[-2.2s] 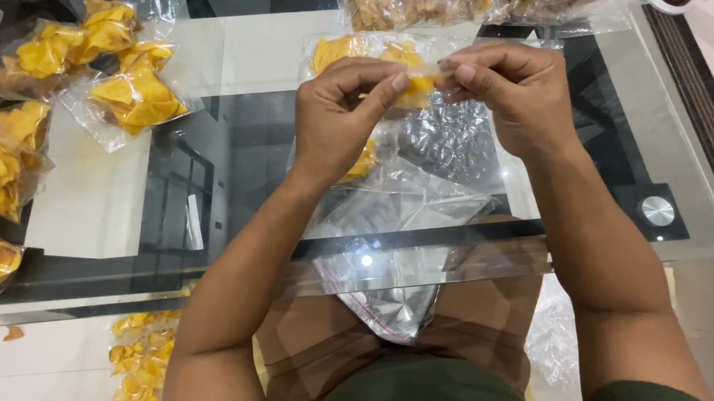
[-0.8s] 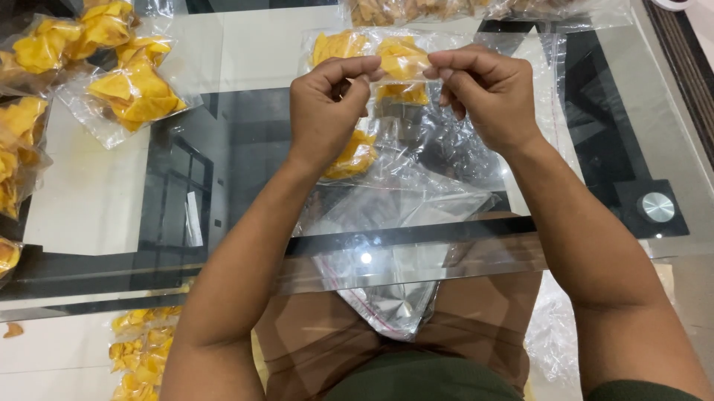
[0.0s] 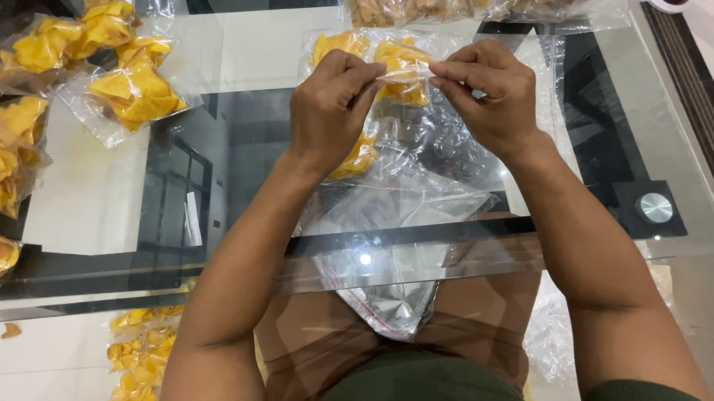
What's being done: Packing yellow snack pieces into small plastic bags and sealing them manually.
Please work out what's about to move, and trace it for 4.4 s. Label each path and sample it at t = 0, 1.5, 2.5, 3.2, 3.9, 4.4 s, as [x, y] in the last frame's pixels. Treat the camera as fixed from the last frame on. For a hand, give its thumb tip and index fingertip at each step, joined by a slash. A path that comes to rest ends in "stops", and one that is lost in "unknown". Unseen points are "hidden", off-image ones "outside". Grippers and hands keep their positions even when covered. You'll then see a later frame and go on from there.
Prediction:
small clear bag of yellow chips: [404, 67] [403, 71] [404, 76] [408, 81] [403, 97] [403, 100]
left hand: [378, 79]/[382, 68] [371, 83]/[380, 73] [376, 88]/[385, 78] [384, 83]/[387, 65] [386, 100]/[390, 74] [384, 102]/[388, 91]
right hand: [434, 78]/[432, 68] [436, 91]/[434, 69] [430, 82]/[428, 75] [436, 75]/[437, 50] [439, 83]/[431, 74] [423, 107]/[424, 85]

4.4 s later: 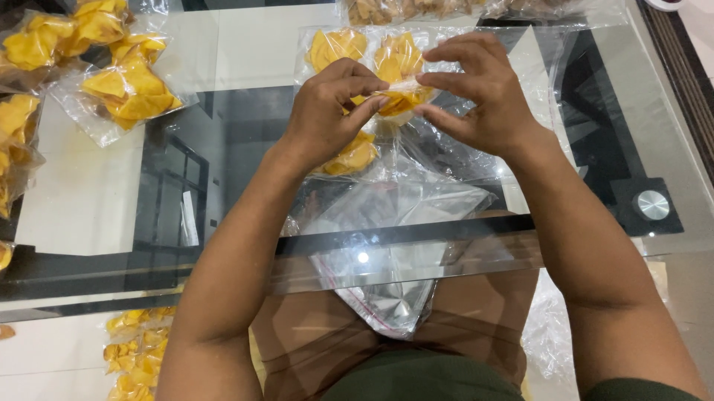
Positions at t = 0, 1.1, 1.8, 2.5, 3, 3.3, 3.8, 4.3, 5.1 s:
small clear bag of yellow chips: [399, 98] [622, 16] [585, 75] [508, 98] [451, 115] [436, 122] [426, 129] [417, 128] [399, 132]
left hand: [381, 100]/[385, 89] [371, 99]/[342, 59] [370, 103]/[340, 62] [457, 196]/[452, 179] [448, 188]/[444, 194] [455, 170]/[448, 181] [427, 143]/[403, 82] [428, 155]/[404, 96] [446, 179]/[435, 114]
right hand: [420, 105]/[421, 82] outside [613, 73]/[627, 83] [540, 90]/[541, 86] [481, 122]/[470, 94] [480, 132]/[466, 117] [462, 133]/[451, 120] [453, 147]/[438, 128] [454, 148]/[438, 137]

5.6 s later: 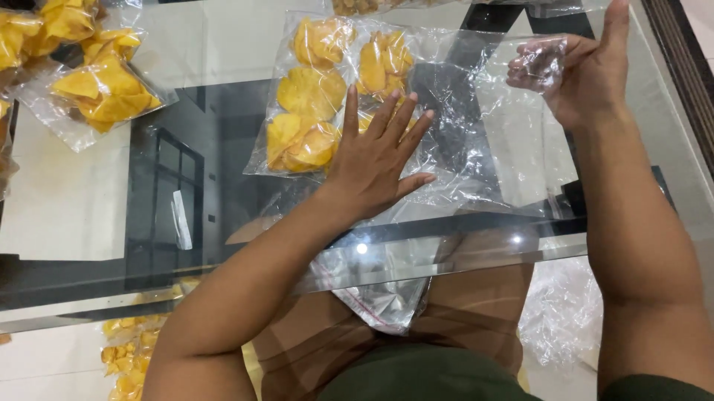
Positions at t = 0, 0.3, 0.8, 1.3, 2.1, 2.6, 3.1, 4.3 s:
small clear bag of yellow chips: [110, 45] [110, 45] [110, 45] [110, 45] [110, 45] [110, 45] hidden [409, 158]
small clear bag of yellow chips: [104, 92] [104, 92] [104, 92] [104, 92] [192, 84] [217, 85] stops
left hand: [434, 175]/[429, 111] [434, 174]/[427, 110] [398, 108]/[379, 44] [103, 65]/outside [132, 85]/[112, 72] [147, 54]/[141, 47] unknown
right hand: [612, 11]/[540, 47] [538, 57]/[538, 71] [560, 28]/[563, 59] [564, 26]/[565, 50] [558, 33]/[560, 50] [563, 38]/[565, 49] outside [421, 96]/[417, 85]

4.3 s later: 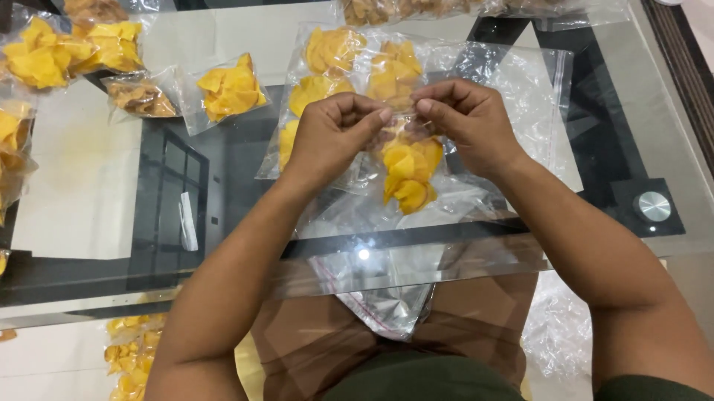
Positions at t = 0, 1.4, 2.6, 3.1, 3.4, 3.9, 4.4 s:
small clear bag of yellow chips: [409, 165] [416, 175] [424, 179] [420, 175] stops
left hand: [384, 117]/[382, 109] [378, 110]/[392, 94] [397, 122]/[399, 99] [388, 114]/[392, 100] [380, 115]/[391, 102] [390, 119]/[391, 100] [391, 121]/[392, 102]
right hand: [422, 104]/[418, 94] [445, 100]/[437, 92] [435, 113]/[428, 99] [436, 113]/[429, 95] [437, 108]/[431, 99] [436, 114]/[426, 108] [431, 117]/[421, 99]

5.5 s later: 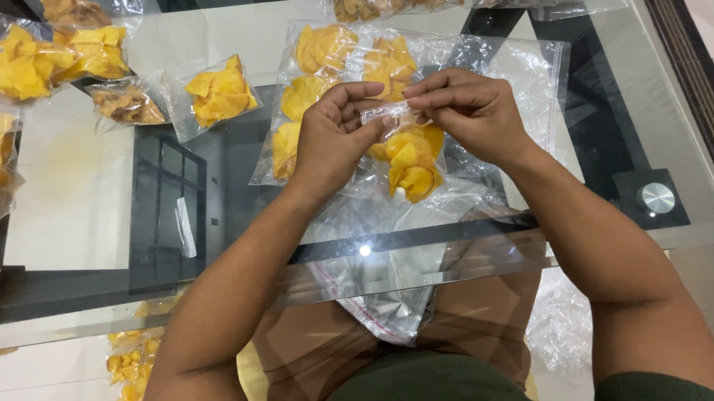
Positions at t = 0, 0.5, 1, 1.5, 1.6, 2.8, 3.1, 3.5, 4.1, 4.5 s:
small clear bag of yellow chips: [413, 159] [409, 154] [408, 148] [408, 145] [408, 145] [390, 90] [390, 72] [433, 33] [446, 28] [570, 21]
large clear plastic bag holding chip packets: [418, 115] [418, 115] [418, 115] [418, 115] [418, 115] [418, 115] [418, 115] [418, 115] [413, 104] [409, 102]
left hand: [389, 127]/[380, 90] [387, 128]/[379, 89] [386, 125]/[387, 100] [384, 129]/[388, 100] [387, 121]/[387, 100] [384, 103]/[377, 82] [414, 128]/[419, 122] [401, 147]/[409, 123] [383, 139]/[397, 112] [419, 178]/[405, 174]
right hand: [429, 111]/[415, 106] [422, 114]/[413, 92] [424, 116]/[422, 100] [425, 110]/[419, 105] [425, 111]/[416, 105] [445, 91]/[443, 60] [439, 99]/[427, 116] [467, 52]/[460, 64] [481, 39]/[474, 48] outside

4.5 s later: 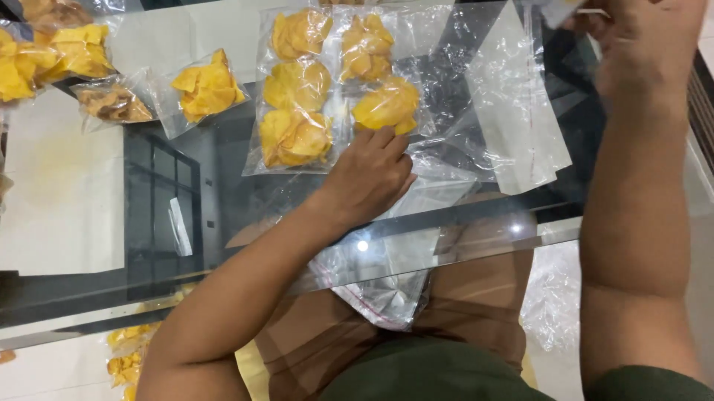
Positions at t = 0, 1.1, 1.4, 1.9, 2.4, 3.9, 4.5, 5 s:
small clear bag of yellow chips: [561, 9] [522, 74] [491, 97] [448, 128] [409, 147] [383, 143] stops
large clear plastic bag holding chip packets: [399, 95] [396, 92] [392, 92] [392, 95] [388, 107] stops
left hand: [412, 172]/[397, 168] [407, 178]/[410, 145] [415, 178]/[416, 152] [421, 173]/[413, 188] [429, 187]/[420, 201] [403, 153]/[389, 105] [401, 164]/[396, 107] [423, 185]/[419, 124]
right hand: outside [560, 69]/[560, 60] [535, 94]/[528, 85] [498, 130]/[492, 120] [456, 143]/[460, 138] [414, 155]/[400, 133] [458, 123]/[447, 85] [555, 35]/[552, 23]

